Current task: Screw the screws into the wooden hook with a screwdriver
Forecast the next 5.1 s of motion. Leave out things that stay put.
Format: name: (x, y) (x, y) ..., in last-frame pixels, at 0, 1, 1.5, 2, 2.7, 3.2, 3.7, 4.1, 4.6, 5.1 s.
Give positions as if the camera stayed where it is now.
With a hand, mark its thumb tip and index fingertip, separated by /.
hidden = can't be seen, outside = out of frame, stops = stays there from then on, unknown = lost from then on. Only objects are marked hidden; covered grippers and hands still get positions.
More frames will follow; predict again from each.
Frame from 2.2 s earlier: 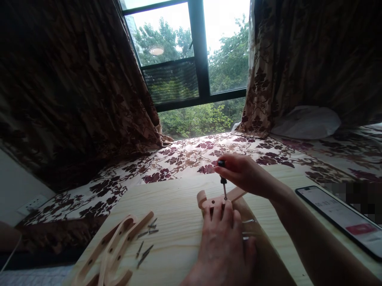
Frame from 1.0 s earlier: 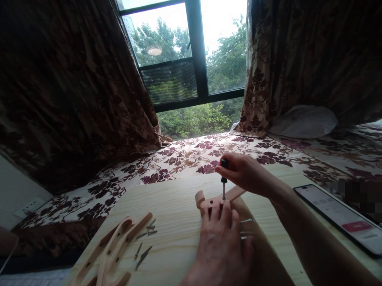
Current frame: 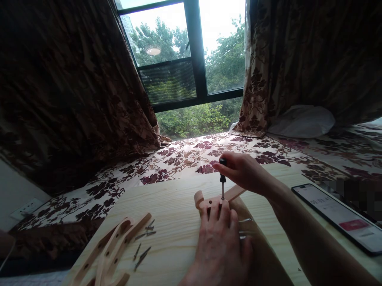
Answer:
right hand: (216, 165)/(225, 171) (216, 166)/(222, 170) (216, 164)/(226, 169) (217, 168)/(224, 170) (215, 174)/(223, 176) (216, 172)/(223, 175) (215, 168)/(223, 171) (215, 169)/(219, 171) (214, 169)/(217, 173) (217, 169)/(222, 175)

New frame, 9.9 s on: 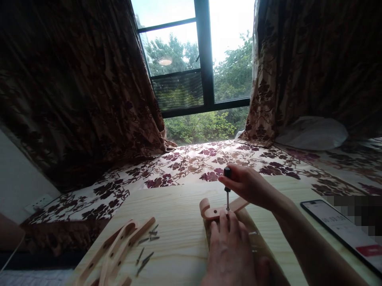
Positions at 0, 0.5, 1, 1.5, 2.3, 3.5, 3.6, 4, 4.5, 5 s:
left hand: (262, 260)/(241, 224) (268, 260)/(241, 222) (263, 261)/(241, 222) (262, 261)/(240, 222) (271, 265)/(240, 220) (271, 263)/(241, 221) (269, 263)/(241, 222) (264, 261)/(241, 223) (265, 262)/(240, 222) (270, 267)/(242, 222)

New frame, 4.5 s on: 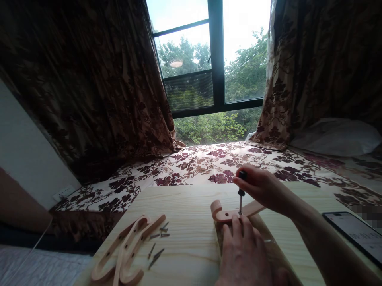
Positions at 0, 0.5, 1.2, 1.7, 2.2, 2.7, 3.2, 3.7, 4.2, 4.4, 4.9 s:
left hand: (281, 270)/(253, 226) (287, 276)/(255, 226) (288, 278)/(254, 226) (287, 273)/(254, 226) (282, 272)/(253, 227) (283, 271)/(254, 226) (286, 270)/(255, 226) (285, 269)/(254, 227) (282, 272)/(253, 227) (285, 271)/(253, 227) (285, 266)/(253, 226)

